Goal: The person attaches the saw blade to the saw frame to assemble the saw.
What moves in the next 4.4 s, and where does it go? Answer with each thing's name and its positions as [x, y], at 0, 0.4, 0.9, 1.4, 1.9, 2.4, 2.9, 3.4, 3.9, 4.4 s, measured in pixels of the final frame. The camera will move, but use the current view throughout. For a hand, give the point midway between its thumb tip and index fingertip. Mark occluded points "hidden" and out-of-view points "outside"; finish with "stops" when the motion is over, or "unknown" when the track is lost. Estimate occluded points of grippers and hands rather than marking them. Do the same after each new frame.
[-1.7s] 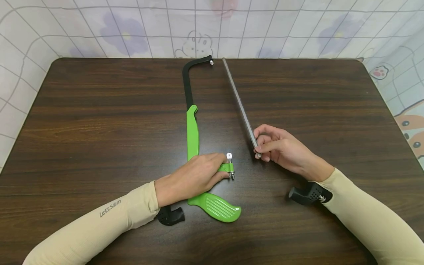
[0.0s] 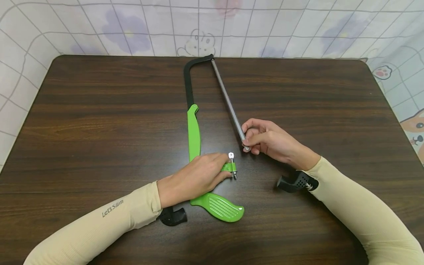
right hand: [240, 138] [240, 138] [239, 139] [237, 141] [237, 141] [236, 142] [235, 142] stops

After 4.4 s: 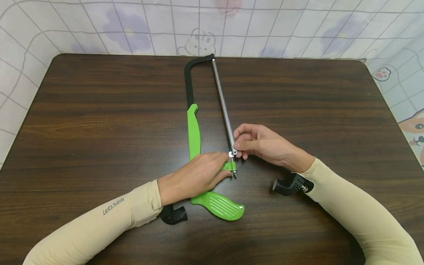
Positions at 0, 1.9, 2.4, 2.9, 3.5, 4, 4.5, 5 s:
right hand: [233, 142] [231, 145] [230, 145] [230, 145] [230, 145] [231, 146] [235, 156] [237, 168]

